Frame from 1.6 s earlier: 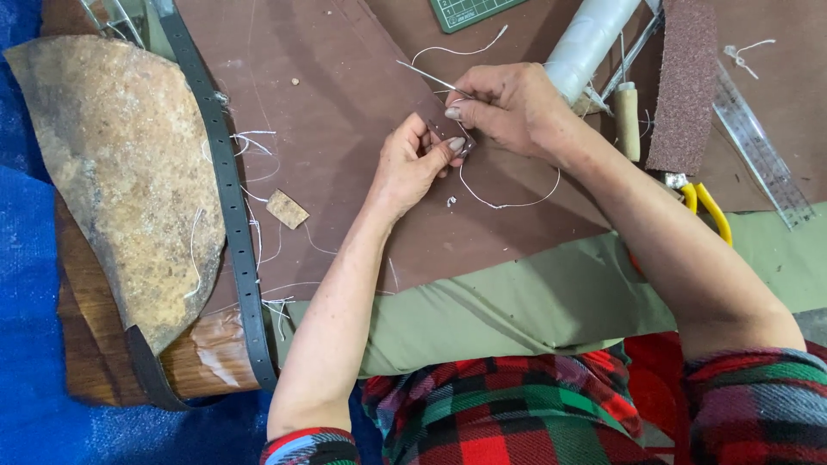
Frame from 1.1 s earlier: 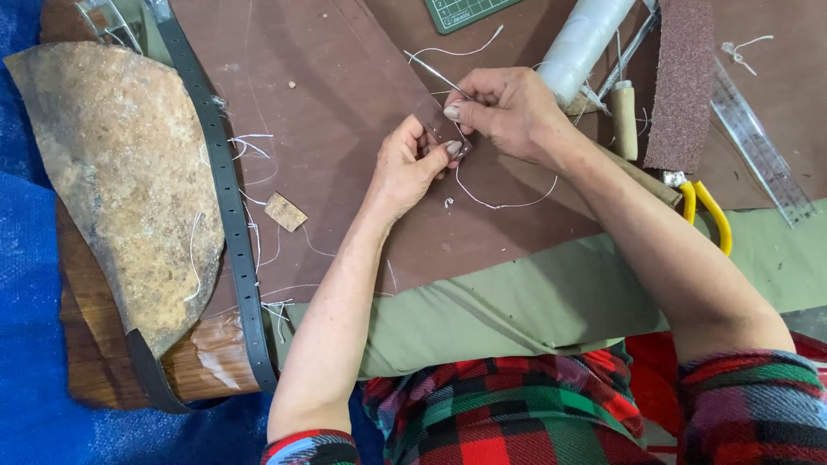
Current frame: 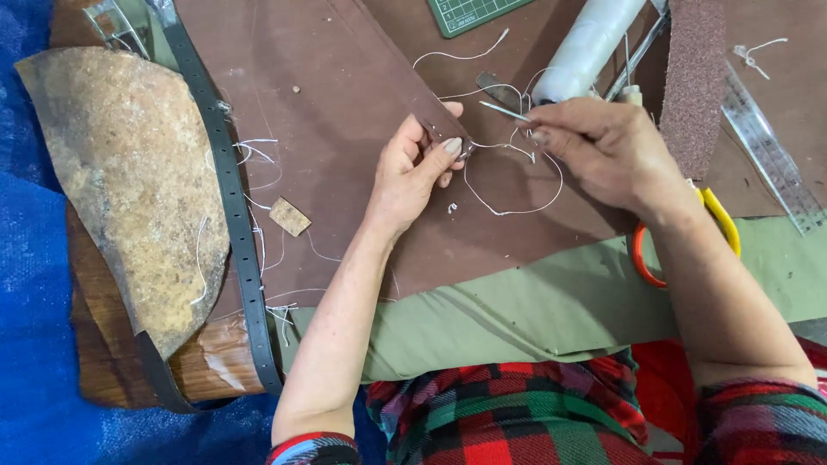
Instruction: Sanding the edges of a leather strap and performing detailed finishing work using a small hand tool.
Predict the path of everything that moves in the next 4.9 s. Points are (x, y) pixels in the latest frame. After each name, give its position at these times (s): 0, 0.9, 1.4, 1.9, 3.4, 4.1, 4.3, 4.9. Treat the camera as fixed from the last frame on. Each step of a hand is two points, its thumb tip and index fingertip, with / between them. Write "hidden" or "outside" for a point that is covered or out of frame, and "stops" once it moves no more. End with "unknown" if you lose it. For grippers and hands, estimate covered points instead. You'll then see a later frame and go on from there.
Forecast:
brown leather strap: (393, 67) (399, 68) (402, 68) (404, 66) (425, 63) (481, 69) (504, 62) (494, 49)
thin metal needle tool: (519, 118) (513, 141) (512, 145) (518, 142) (521, 154) (509, 193) (513, 181) (512, 183)
left hand: (454, 141)/(458, 109) (452, 140)/(441, 89) (456, 142)/(448, 90) (449, 144)/(416, 101) (472, 174)/(471, 140) (480, 202)/(488, 173) (473, 191)/(482, 162) (485, 214)/(483, 167)
right hand: (539, 135)/(522, 118) (525, 142)/(517, 136) (518, 145)/(511, 138) (516, 143)/(510, 140) (523, 152)/(518, 150) (515, 194)/(519, 200) (519, 182)/(514, 183) (515, 180)/(513, 179)

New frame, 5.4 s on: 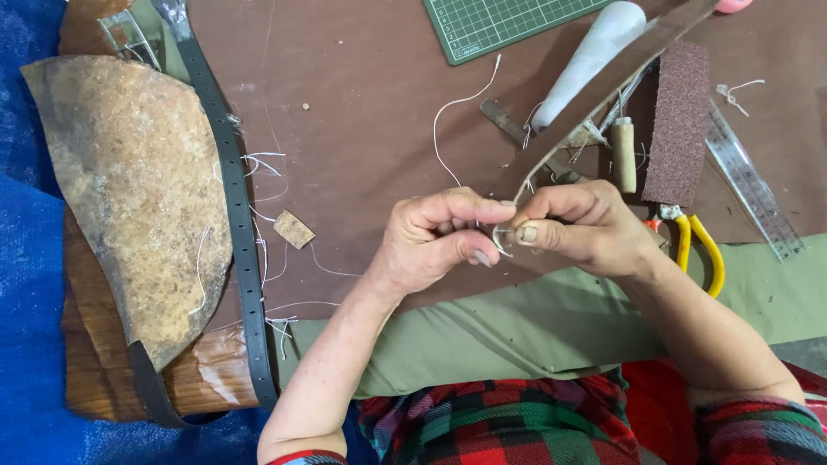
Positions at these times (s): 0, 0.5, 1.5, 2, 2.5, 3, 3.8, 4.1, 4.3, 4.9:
brown leather strap: (598, 93) (615, 92) (616, 123) (528, 133) (418, 104) (432, 97) (423, 135) stops
thin metal needle tool: (509, 230) (516, 221) (496, 239) (473, 309) (436, 250) (621, 130) (482, 230) stops
reddish sandpaper strip: (678, 124) (678, 124) (678, 124) (678, 124) (678, 124) (629, 90) (662, 120) stops
white stitching thread: (501, 248) (528, 177) (524, 160) (490, 219) (507, 181) (487, 210) (482, 203) stops
left hand: (500, 252)/(503, 210) (492, 243)/(492, 206) (495, 259)/(497, 223) (454, 317)/(465, 319) (425, 248)/(415, 227) (446, 218)/(432, 195) (458, 240)/(447, 204) (448, 243)/(438, 205) (448, 245)/(439, 206) (445, 249)/(437, 212)
right hand: (511, 232)/(511, 240) (523, 218)/(517, 216) (495, 243)/(504, 258) (480, 313)/(474, 314) (440, 247)/(443, 259) (597, 151)/(620, 116) (492, 231)/(486, 223) (489, 231)/(484, 228) (486, 231)/(483, 228) (483, 237)/(477, 232)

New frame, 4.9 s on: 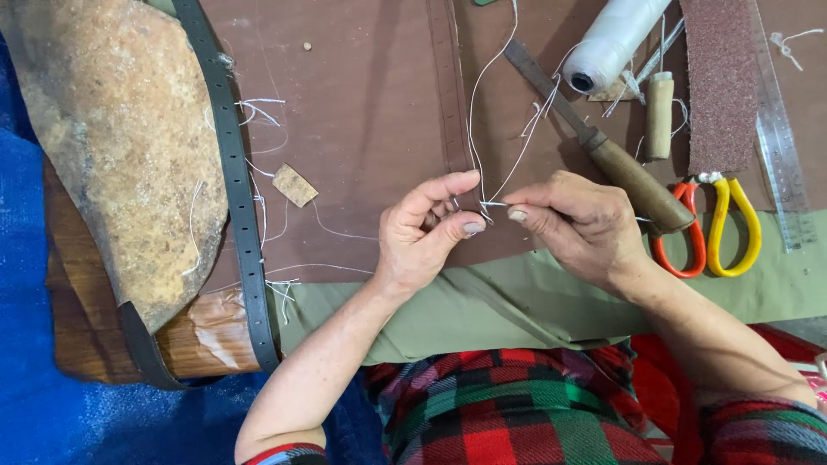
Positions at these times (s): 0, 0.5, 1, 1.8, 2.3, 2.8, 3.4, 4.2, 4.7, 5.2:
brown leather strap: (450, 88) (453, 85) (471, 79) (532, 85) (524, 72) (511, 90) (517, 63) (530, 51) (558, 56) (530, 72)
thin metal needle tool: (509, 204) (495, 208) (555, 174) (599, 164) (587, 171) (457, 243) (498, 236) (588, 190) (502, 241) (605, 189)
white stitching thread: (516, 165) (510, 161) (510, 155) (517, 143) (520, 131) (516, 155) (510, 145) (515, 134) (515, 178) (475, 196)
left hand: (467, 219)/(459, 178) (472, 221)/(467, 186) (463, 220)/(460, 190) (465, 216)/(461, 195) (451, 208)/(448, 183) (447, 253)/(437, 219) (490, 247)/(483, 195) (500, 241)/(491, 202) (500, 257)/(492, 225) (459, 256)/(449, 229)
right hand: (513, 206)/(506, 200) (500, 207)/(496, 207) (491, 200)/(490, 194) (479, 202)/(493, 205) (472, 197)/(477, 197) (470, 243)/(467, 246) (503, 241)/(488, 241) (521, 215)/(513, 210) (511, 235)/(508, 247) (478, 232)/(468, 230)

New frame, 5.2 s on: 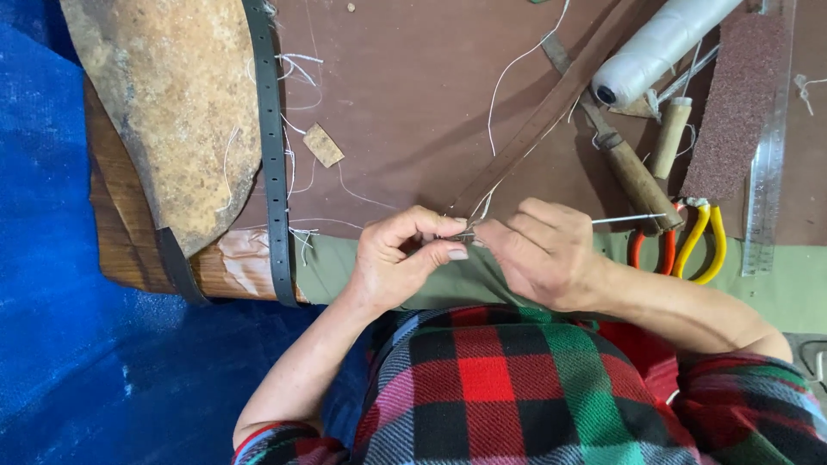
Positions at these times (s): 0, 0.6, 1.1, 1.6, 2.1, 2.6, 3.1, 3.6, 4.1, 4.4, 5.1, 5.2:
brown leather strap: (558, 103) (558, 102) (546, 108) (532, 107) (540, 103) (547, 93) (543, 94) (534, 103) (528, 98) (537, 97) (543, 102) (545, 103)
thin metal needle tool: (594, 221) (573, 215) (454, 242) (466, 239) (475, 233) (579, 207) (565, 212) (440, 239) (440, 235) (446, 242) (457, 250) (458, 251)
white stitching thread: (488, 200) (479, 204) (485, 198) (497, 174) (504, 171) (507, 166) (502, 163) (504, 160) (491, 174) (488, 181) (490, 192) (491, 192)
left hand: (465, 248)/(461, 224) (458, 254)/(453, 233) (457, 247)/(452, 232) (461, 250)/(456, 225) (458, 256)/(453, 225) (452, 256)/(447, 229) (442, 245)/(436, 223) (439, 244)/(434, 230) (410, 239)/(420, 220) (417, 234)/(429, 214) (430, 229)/(442, 212) (433, 231)/(443, 214)
right hand: (485, 234)/(476, 230) (471, 235)/(461, 237) (456, 245)/(463, 254) (480, 237)/(450, 228) (483, 232)/(468, 229) (472, 236)/(460, 235) (464, 237)/(453, 228) (439, 243)/(450, 255) (447, 238)/(433, 241) (459, 248)/(438, 242) (463, 252)/(456, 250) (467, 255)/(458, 254)

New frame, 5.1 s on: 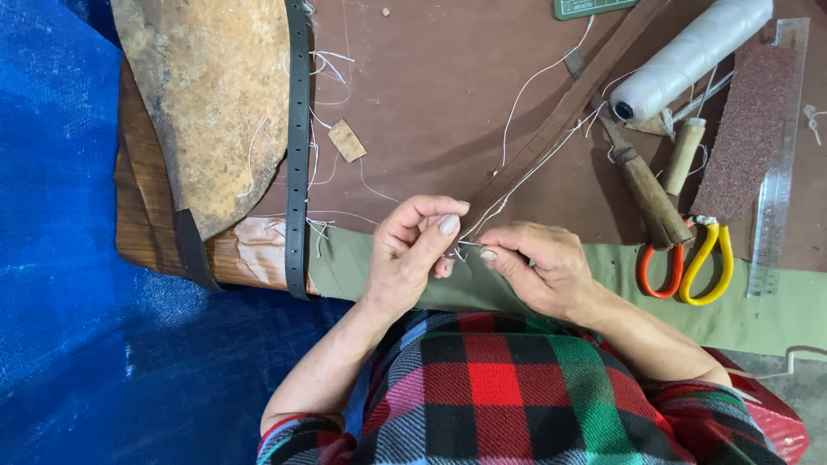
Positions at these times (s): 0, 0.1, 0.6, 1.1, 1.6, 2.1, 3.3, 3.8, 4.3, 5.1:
brown leather strap: (570, 106) (571, 107) (575, 112) (554, 120) (540, 127) (538, 127) (443, 119) (449, 120) (444, 121) (438, 113)
thin metal needle tool: (476, 244) (476, 246) (472, 246) (459, 249) (447, 248) (494, 224) (497, 209) (500, 217) (523, 203) (471, 183)
white stitching thread: (512, 190) (513, 189) (509, 193) (494, 194) (488, 195) (495, 196) (509, 184) (509, 187) (504, 200) (478, 231)
left hand: (452, 221)/(464, 207) (454, 224)/(464, 208) (429, 223)/(462, 213) (436, 225)/(441, 205) (418, 250)/(420, 216) (434, 253)/(421, 214) (452, 220)/(458, 214) (462, 221)/(463, 211) stops
right hand: (481, 246)/(475, 244) (485, 249)/(477, 248) (478, 252)/(471, 259) (469, 258)/(456, 253) (457, 258)/(447, 255) (479, 235)/(473, 230) (481, 228)/(475, 215) (469, 239)/(476, 226) (493, 231)/(494, 223) (463, 194)/(456, 186)

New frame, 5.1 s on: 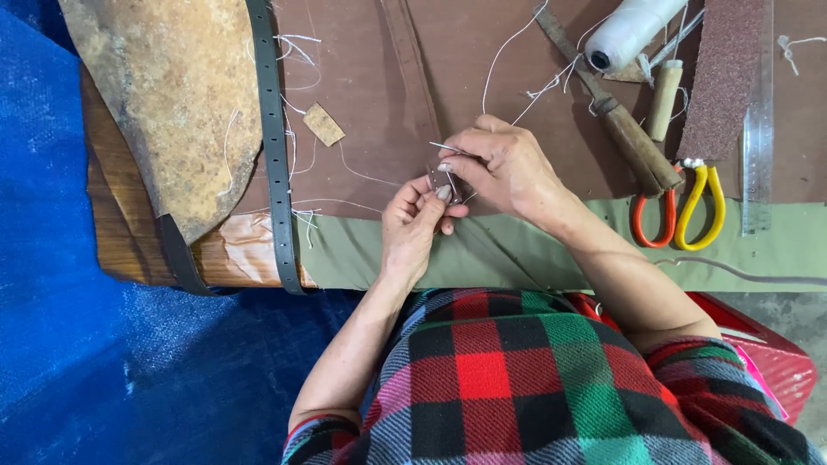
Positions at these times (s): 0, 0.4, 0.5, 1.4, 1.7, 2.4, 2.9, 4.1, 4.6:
brown leather strap: (413, 84) (420, 86) (420, 86) (431, 91) (430, 91) (426, 96) (397, 110) (380, 121) (375, 121)
thin metal needle tool: (455, 150) (478, 159) (484, 156) (550, 169) (533, 165) (483, 202) (421, 211) (389, 206) (381, 203)
white stitching thread: (468, 198) (471, 196) (476, 195) (506, 179) (501, 181) (493, 170) (462, 176) (425, 162) (417, 162)
left hand: (445, 193)/(445, 180) (452, 189)/(453, 181) (454, 190)/(454, 181) (467, 184)/(463, 173) (460, 186)/(440, 162) (437, 196)/(433, 177) (407, 219)/(384, 187) (360, 213)/(354, 210) (350, 211)/(350, 209)
right hand: (448, 162)/(440, 155) (466, 169)/(460, 162) (471, 167)/(466, 159) (547, 189)/(541, 167) (534, 184)/(528, 162) (486, 206)/(471, 197) (435, 215)/(412, 205) (400, 210)/(373, 200) (397, 206)/(370, 198)

